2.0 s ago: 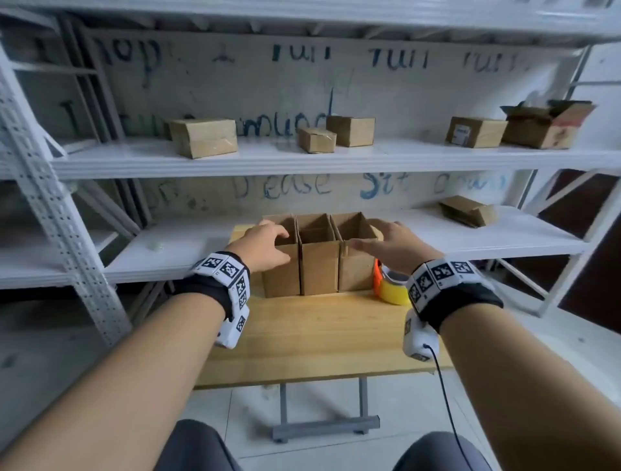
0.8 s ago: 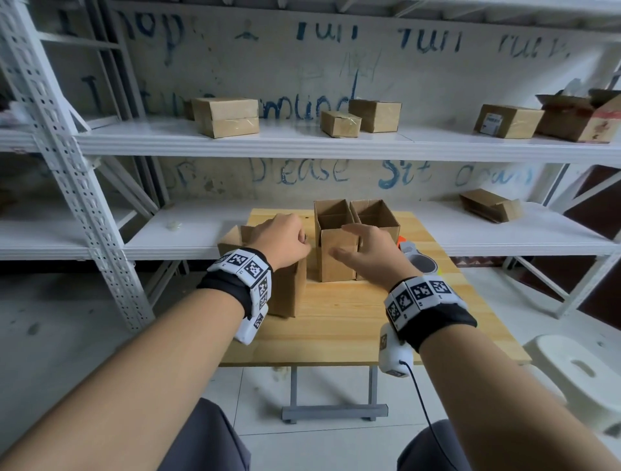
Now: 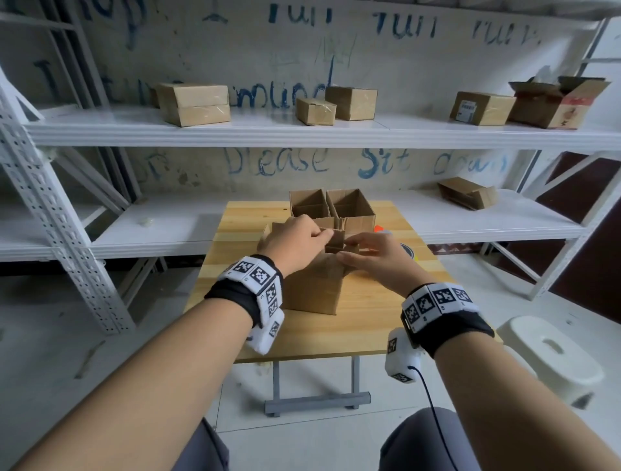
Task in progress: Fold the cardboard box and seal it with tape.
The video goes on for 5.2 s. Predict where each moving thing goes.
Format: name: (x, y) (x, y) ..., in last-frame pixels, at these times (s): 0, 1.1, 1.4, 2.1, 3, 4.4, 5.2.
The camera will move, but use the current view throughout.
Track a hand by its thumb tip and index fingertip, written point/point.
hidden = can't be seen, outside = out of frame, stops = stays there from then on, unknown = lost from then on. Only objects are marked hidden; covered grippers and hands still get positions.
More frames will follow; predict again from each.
small brown cardboard box: (310, 274) (309, 274) (310, 271) (314, 272) (312, 276) (315, 276) (328, 281)
orange tape dispenser with tape roll: (403, 249) (403, 249) (403, 249) (403, 249) (403, 249) (392, 266) (378, 230)
left hand: (331, 228)/(318, 255) (305, 257)/(296, 252) (294, 251)/(293, 266) (299, 251)/(291, 244) (294, 249)/(292, 249) (294, 249)/(294, 252) (306, 249)/(306, 256)
right hand: (338, 254)/(341, 244) (328, 265)/(330, 243) (326, 255)/(329, 271) (333, 250)/(346, 236) (334, 253)/(329, 244) (388, 271)/(406, 278) (409, 205)/(409, 229)

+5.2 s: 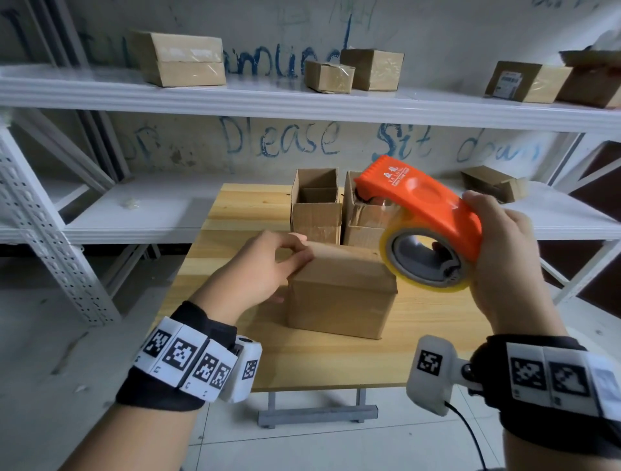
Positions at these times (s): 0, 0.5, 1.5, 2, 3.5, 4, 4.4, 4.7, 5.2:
orange tape dispenser with tape roll: (423, 225) (374, 234) (362, 235) (363, 239) (357, 239) (361, 235) (367, 232) (367, 233) (381, 234)
left hand: (314, 247)/(313, 256) (323, 253)/(316, 262) (317, 255)/(316, 261) (299, 215)/(316, 229) (297, 238)/(302, 237) (281, 227)/(243, 219) (285, 224)/(279, 225) (276, 218)/(259, 216) (282, 227)/(270, 226)
right hand: (466, 191)/(468, 225) (418, 182)/(407, 226) (399, 212)/(369, 193) (389, 201)/(366, 194) (386, 200)/(362, 194) (386, 195)/(370, 186) (398, 191)/(380, 184) (398, 191)/(380, 183) (414, 190)/(393, 186)

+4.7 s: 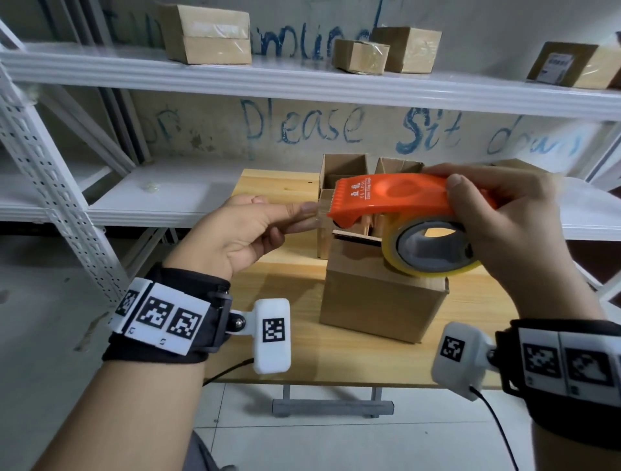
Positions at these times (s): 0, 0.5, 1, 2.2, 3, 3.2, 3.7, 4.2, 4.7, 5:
orange tape dispenser with tape roll: (414, 221) (428, 224) (422, 231) (416, 218) (420, 219) (414, 221) (407, 220) (412, 223) stops
left hand: (310, 203)/(291, 200) (314, 213)/(301, 211) (312, 210)/(289, 205) (323, 224)/(326, 223) (295, 207)/(285, 204) (292, 211)/(284, 209) (274, 217)/(268, 215) (288, 242)/(270, 235) (313, 269)/(314, 269) (294, 257)/(297, 259)
right hand: (452, 175)/(432, 167) (469, 176)/(445, 170) (454, 183)/(431, 183) (457, 176)/(434, 171) (456, 176)/(436, 172) (449, 179)/(429, 176) (441, 181)/(424, 181) (445, 180)/(429, 180) (440, 178)/(417, 181) (446, 177)/(421, 181)

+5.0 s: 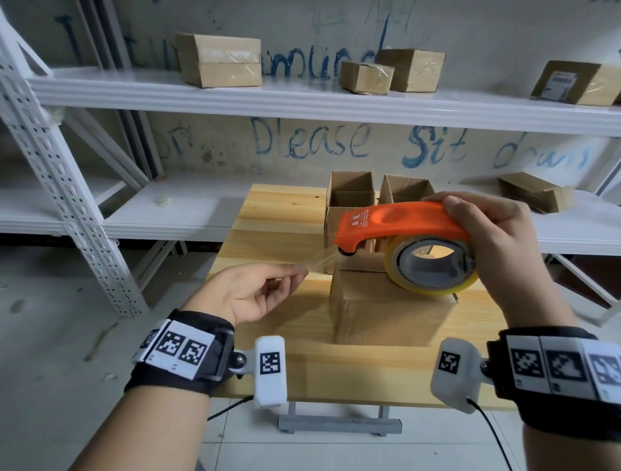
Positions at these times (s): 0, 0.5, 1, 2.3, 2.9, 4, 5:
small brown cardboard box: (391, 305) (391, 305) (391, 313) (389, 314) (375, 317) (324, 302) (322, 305)
orange tape dispenser with tape roll: (412, 245) (403, 248) (397, 251) (390, 255) (400, 255) (430, 276) (427, 297)
left hand: (301, 273)/(304, 275) (330, 301)/(328, 301) (332, 301)/(309, 290) (358, 326)/(365, 271) (339, 321)/(345, 279) (292, 319)/(296, 277) (284, 315)/(293, 265)
right hand: (449, 198)/(424, 202) (432, 200)/(410, 204) (418, 201)/(398, 206) (390, 224)/(390, 208) (411, 221)/(405, 205) (469, 257)/(457, 258) (452, 315)/(438, 287)

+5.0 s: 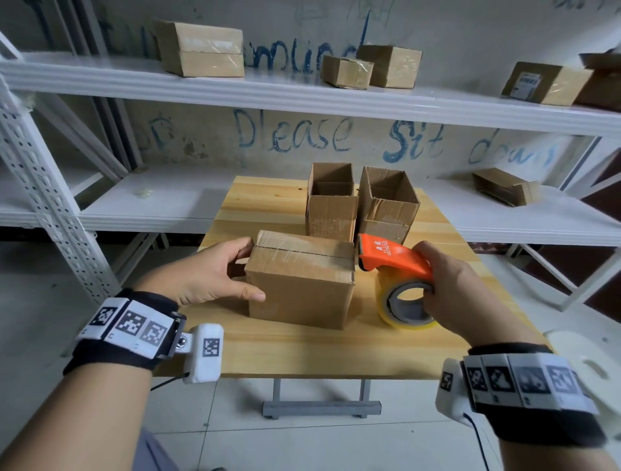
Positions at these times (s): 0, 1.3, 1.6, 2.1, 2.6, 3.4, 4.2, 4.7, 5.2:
small brown cardboard box: (301, 280) (302, 283) (301, 283) (304, 286) (310, 286) (313, 286) (333, 291) (348, 293) (354, 297)
orange tape dispenser with tape roll: (400, 278) (442, 292) (443, 301) (393, 285) (403, 283) (426, 274) (409, 271) (415, 275) (424, 272)
left hand: (266, 296)/(275, 250) (267, 300)/(276, 255) (267, 301)/(277, 255) (269, 303)/(281, 225) (274, 306)/(281, 226) (280, 314)/(295, 230) (326, 313)/(327, 270) (349, 304)/(345, 260) (333, 225)/(341, 243)
right hand: (422, 294)/(410, 268) (477, 305)/(455, 276) (465, 309)/(452, 278) (417, 269)/(408, 259) (397, 276)/(386, 269) (447, 287)/(448, 257) (435, 287)/(422, 249) (434, 300)/(427, 244) (431, 302)/(436, 246)

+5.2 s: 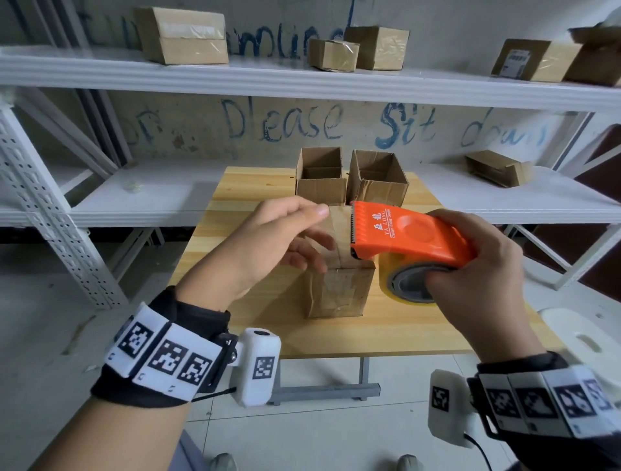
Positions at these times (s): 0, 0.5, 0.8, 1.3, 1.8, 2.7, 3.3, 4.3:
orange tape dispenser with tape roll: (411, 249) (407, 251) (407, 252) (401, 254) (430, 263) (436, 274) (443, 265) (427, 274)
left hand: (318, 204)/(328, 223) (332, 237)/(336, 228) (329, 247)/(308, 223) (318, 247)/(274, 217) (281, 247)/(240, 216) (280, 263)/(237, 240) (287, 251)/(258, 245) (292, 264)/(295, 269)
right hand: (420, 277)/(423, 221) (408, 284)/(418, 224) (410, 282)/(416, 223) (438, 275)/(412, 221) (465, 285)/(440, 230) (471, 294)/(447, 241) (474, 280)/(452, 230) (458, 292)/(435, 243)

